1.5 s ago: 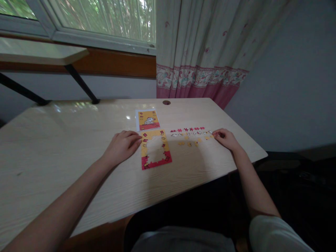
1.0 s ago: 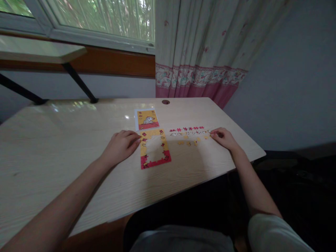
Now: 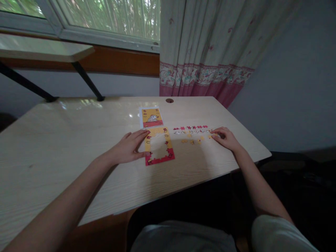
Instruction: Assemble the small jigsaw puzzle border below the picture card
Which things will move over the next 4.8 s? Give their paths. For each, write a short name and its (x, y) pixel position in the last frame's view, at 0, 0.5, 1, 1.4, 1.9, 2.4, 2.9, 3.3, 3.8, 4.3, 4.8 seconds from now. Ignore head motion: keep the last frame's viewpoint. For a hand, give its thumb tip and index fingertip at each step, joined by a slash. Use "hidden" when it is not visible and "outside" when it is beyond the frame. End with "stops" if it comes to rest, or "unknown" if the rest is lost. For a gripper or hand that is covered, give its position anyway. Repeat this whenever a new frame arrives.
red jigsaw piece: (205, 127) (205, 127) (205, 127) (205, 126) (205, 126) (202, 124) (159, 150) (153, 155) (154, 155) stops
right hand: (212, 136)/(211, 134) (214, 134)/(213, 133) (213, 124)/(212, 124) (204, 127)/(206, 126) (206, 128)/(207, 126) (203, 124)/(204, 124) (163, 150)/(163, 149) (157, 157)/(156, 156) (158, 156)/(156, 157) (158, 162)/(154, 162) (186, 128)/(183, 128)

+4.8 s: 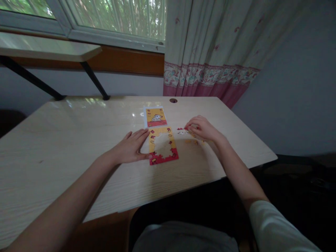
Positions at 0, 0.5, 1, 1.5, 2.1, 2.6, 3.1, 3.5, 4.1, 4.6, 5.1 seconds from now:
red jigsaw piece: (186, 128) (186, 128) (186, 128) (186, 128) (165, 140) (161, 144) (165, 141) (166, 152) (166, 154) (164, 153) (163, 148)
left hand: (152, 156)/(151, 131) (154, 156)/(149, 131) (154, 156)/(149, 131) (153, 158)/(149, 131) (157, 145)/(157, 145) (158, 146)/(159, 149) (155, 143)/(154, 137) (155, 156)/(150, 133) (155, 158)/(150, 133) (154, 157)/(150, 133) (155, 145)/(154, 138)
right hand: (190, 128)/(187, 128) (209, 122)/(206, 122) (187, 129)/(186, 127) (188, 129)/(186, 128) (167, 142)/(165, 139) (163, 147)/(162, 144) (167, 144)/(167, 141) (165, 157)/(166, 155) (166, 157)/(167, 155) (164, 159)/(164, 155) (166, 147)/(166, 147)

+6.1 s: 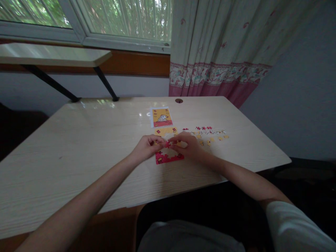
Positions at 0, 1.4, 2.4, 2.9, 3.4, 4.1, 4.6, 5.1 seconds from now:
red jigsaw piece: (166, 144) (169, 155) stops
left hand: (166, 145)/(165, 148) (161, 157)/(156, 133) stops
right hand: (170, 147)/(168, 143) (170, 156)/(170, 154) (207, 121)/(206, 123) (218, 122)/(218, 123) (210, 128)/(210, 127) (211, 127)/(210, 127) (225, 121)/(224, 121) (225, 122)/(225, 122)

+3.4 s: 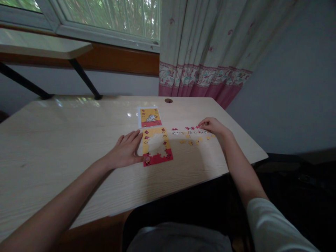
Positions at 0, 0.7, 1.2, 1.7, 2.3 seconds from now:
right hand: (199, 128)/(199, 127) (200, 127)/(199, 127) (212, 121)/(212, 121) stops

